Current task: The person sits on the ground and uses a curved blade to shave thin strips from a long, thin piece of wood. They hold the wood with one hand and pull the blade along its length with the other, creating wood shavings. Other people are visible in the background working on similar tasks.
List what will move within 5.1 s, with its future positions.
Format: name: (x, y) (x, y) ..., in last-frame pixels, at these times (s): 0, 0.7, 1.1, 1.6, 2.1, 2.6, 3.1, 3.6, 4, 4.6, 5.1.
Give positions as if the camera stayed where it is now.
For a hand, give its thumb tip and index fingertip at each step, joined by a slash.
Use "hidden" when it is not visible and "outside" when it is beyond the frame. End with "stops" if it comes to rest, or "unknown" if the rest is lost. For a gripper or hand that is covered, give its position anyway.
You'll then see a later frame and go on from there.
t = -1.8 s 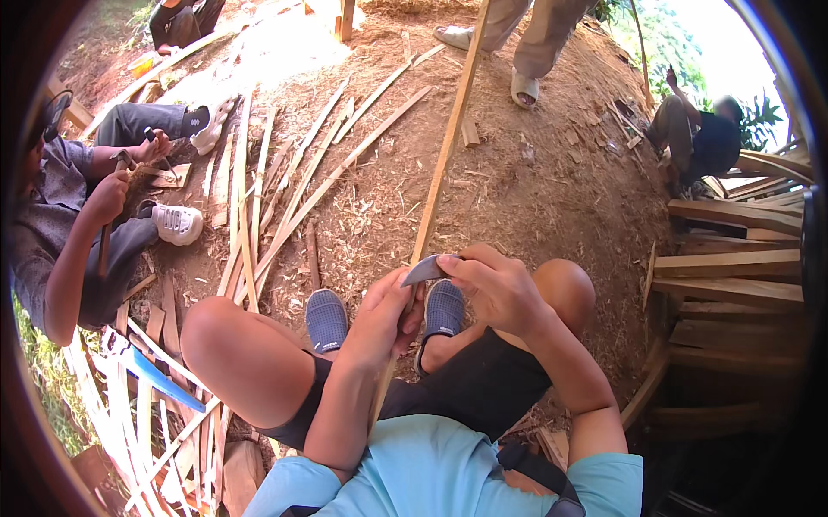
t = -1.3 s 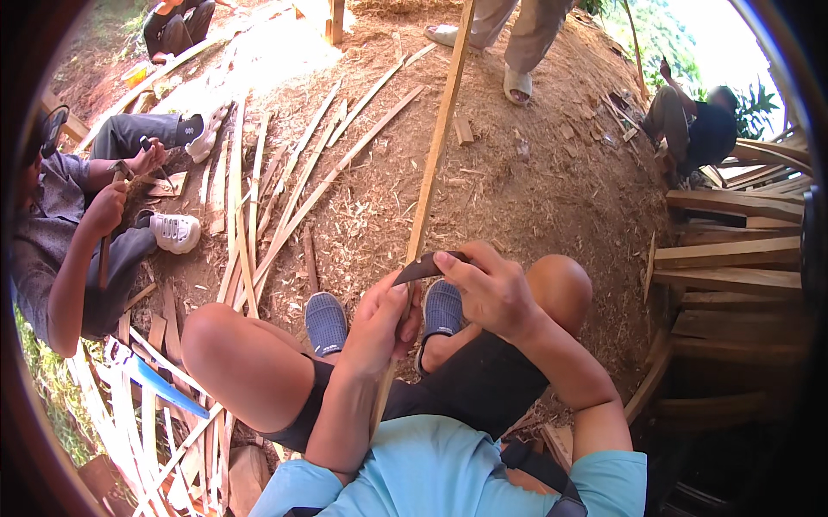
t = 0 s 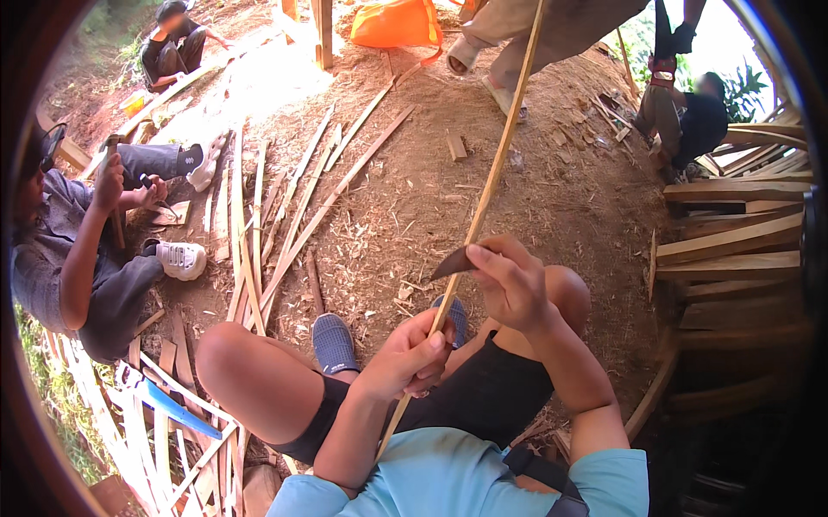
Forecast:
long thin wooden strip: (480, 217) (454, 221) (489, 220) (463, 211) (441, 212) (432, 217) (439, 204) (439, 198) (439, 203) (440, 205) (424, 213)
curved-blade knife: (463, 258) (444, 272) (559, 177) (475, 249) (448, 239) (433, 273) (436, 269) (440, 268) (442, 259) (446, 255) (432, 258)
left hand: (440, 330)/(454, 338) (429, 336)/(443, 316) (443, 350)/(455, 337) (445, 304)/(437, 284) (439, 295)/(435, 278) (425, 289)/(433, 267) (431, 293)/(434, 263) (434, 290)/(441, 263) (441, 292)/(445, 265) (434, 304)/(442, 276) (428, 300)/(429, 274)
right hand: (474, 269)/(471, 247) (464, 281)/(452, 263) (554, 194)/(561, 178) (442, 259)/(467, 219) (438, 264)/(445, 233) (448, 292)/(441, 270) (449, 286)/(444, 263) (452, 282)/(449, 261) (452, 275)/(450, 254) (453, 272)/(453, 249) (448, 275)/(444, 253)

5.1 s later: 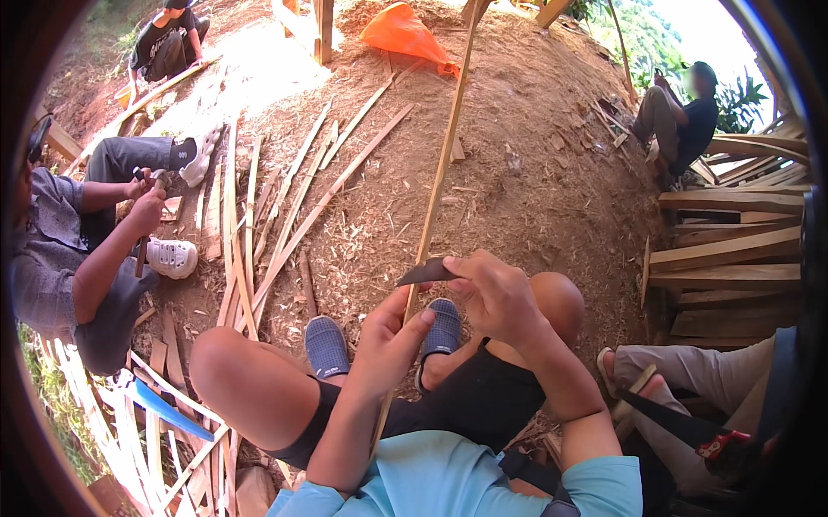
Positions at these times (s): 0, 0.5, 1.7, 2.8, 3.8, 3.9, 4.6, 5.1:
long thin wooden strip: (430, 222) (429, 217) (426, 208) (443, 223) (435, 211) (435, 213) (425, 207) (426, 183)
curved-blade knife: (436, 269) (431, 279) (452, 226) (442, 259) (444, 239) (437, 251) (441, 228) (427, 206)
left hand: (431, 312)/(433, 284) (430, 315)/(430, 285) (414, 300)/(420, 292) (424, 312)/(432, 313) (409, 298)/(427, 313) (406, 298)/(425, 314) (397, 305)/(409, 327) (388, 293)/(401, 315)
right hand: (451, 286)/(449, 264) (448, 292)/(444, 268) (464, 255)/(464, 232) (457, 276)/(454, 257) (460, 262)/(462, 243) (454, 268)/(457, 248) (456, 250)/(456, 229) (448, 220)/(448, 193)

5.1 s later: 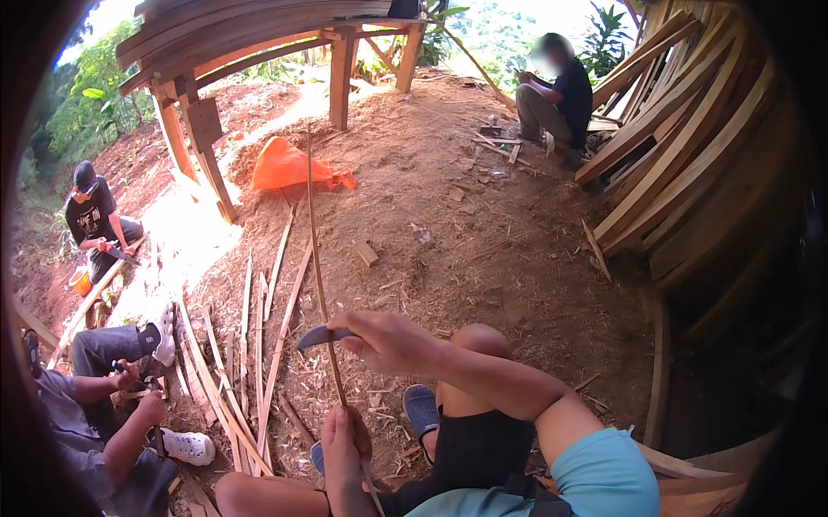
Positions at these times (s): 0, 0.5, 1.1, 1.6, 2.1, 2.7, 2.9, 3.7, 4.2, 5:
long thin wooden strip: (325, 314) (332, 322) (327, 333) (326, 334) (323, 325) (331, 332) (331, 331) (336, 341) (369, 343) (348, 362)
curved-blade knife: (326, 335) (344, 368) (347, 372) (346, 380) (342, 371) (344, 384) (349, 381) (353, 373) (368, 283) (348, 340)
left hand: (336, 407)/(355, 419) (341, 402)/(361, 416) (336, 404)/(356, 412) (334, 402)/(357, 413) (342, 404)/(360, 421) (340, 411)/(362, 427) (342, 411)/(363, 424) (347, 409)/(370, 422) (370, 412)/(388, 424) (351, 412)/(372, 426)
right hand: (347, 337)/(337, 318) (366, 375)/(353, 360) (370, 380)/(356, 367) (369, 385)/(356, 371) (366, 368)/(353, 351) (365, 389)/(350, 374) (371, 387)/(354, 371) (371, 377)/(358, 361) (374, 310)/(373, 290) (358, 350)/(354, 330)

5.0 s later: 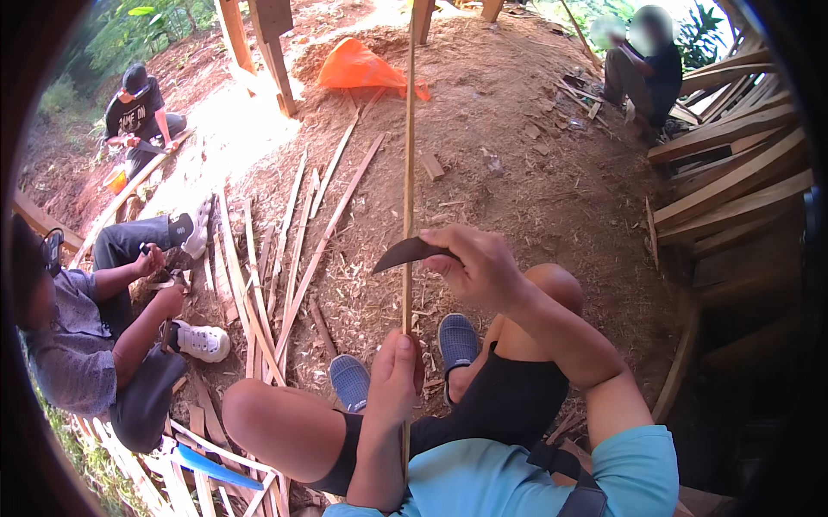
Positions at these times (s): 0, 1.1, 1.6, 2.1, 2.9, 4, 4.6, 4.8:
long thin wooden strip: (408, 274) (386, 260) (413, 223) (394, 234) (397, 218) (375, 217) (365, 213) (363, 218)
curved-blade knife: (417, 248) (401, 302) (409, 255) (389, 292) (392, 297) (385, 291) (378, 296) (382, 290)
left hand: (399, 334)/(418, 354) (399, 331)/(408, 343) (418, 344)/(420, 353) (400, 342)/(405, 351) (381, 328)/(406, 347) (370, 326)/(390, 347) (361, 326)/(380, 344) (356, 324)/(382, 342)
right hand: (425, 262)/(426, 238) (432, 308)/(411, 294) (435, 275)/(418, 252) (420, 306)/(394, 285) (431, 305)/(397, 289) (413, 301)/(390, 283) (407, 305)/(390, 288) (410, 302)/(393, 282)

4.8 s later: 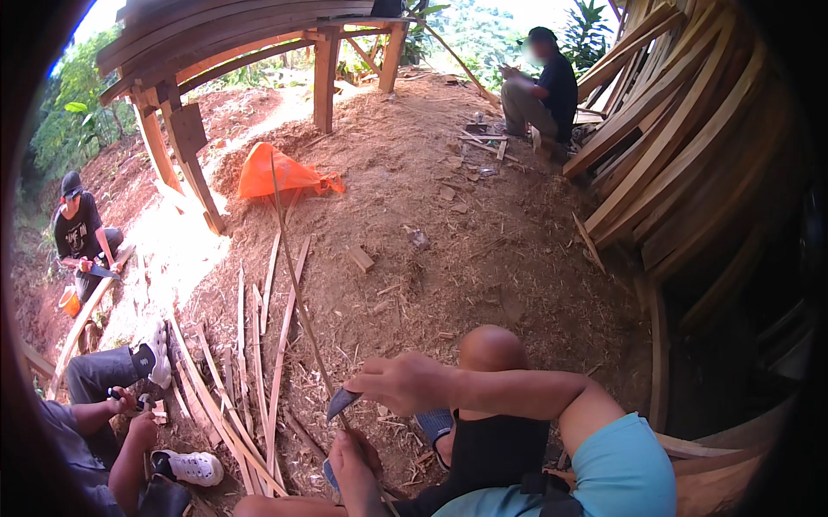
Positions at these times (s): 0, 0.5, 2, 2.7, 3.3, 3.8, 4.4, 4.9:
long thin wooden strip: (312, 336) (308, 343) (337, 370) (326, 369) (365, 351) (367, 357) (346, 341) (359, 336)
curved-blade knife: (347, 397) (344, 404) (352, 417) (348, 409) (372, 301) (367, 340) (355, 385) (362, 366)
left hand: (334, 430)/(362, 439) (336, 434)/(363, 443) (347, 435)/(378, 443) (342, 435)/(375, 445) (375, 435)/(399, 448) (378, 431)/(404, 439) (360, 431)/(388, 446) (370, 432)/(393, 438)
right hand: (375, 400)/(355, 387) (366, 410)/(351, 394) (364, 420)/(355, 405) (360, 409)/(356, 394) (375, 322)/(381, 309) (371, 357)/(376, 340) (371, 391)/(368, 371) (374, 377)/(369, 355)

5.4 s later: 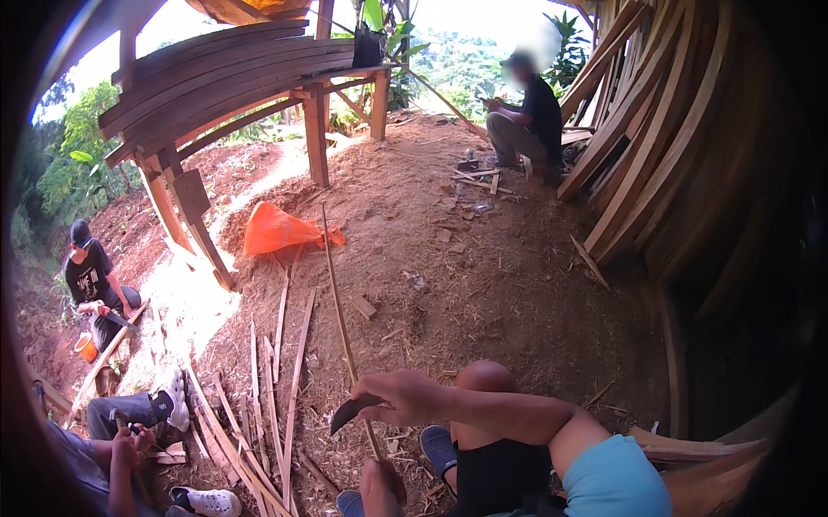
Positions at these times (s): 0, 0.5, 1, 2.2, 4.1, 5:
long thin wooden strip: (351, 362) (342, 373) (333, 380) (345, 394) (377, 385) (392, 388)
curved-blade knife: (352, 407) (355, 426) (354, 420) (358, 399) (367, 330) (377, 372)
left hand: (370, 463)/(390, 479) (355, 465)/(377, 479) (360, 467)/(384, 476) (359, 463)/(387, 474) (389, 461)/(414, 468) (400, 452)/(421, 461)
right hand: (367, 418)/(362, 399) (364, 437)/(350, 417) (367, 418)/(363, 397) (375, 403)/(362, 391) (374, 341)/(369, 326) (382, 379)/(384, 358)

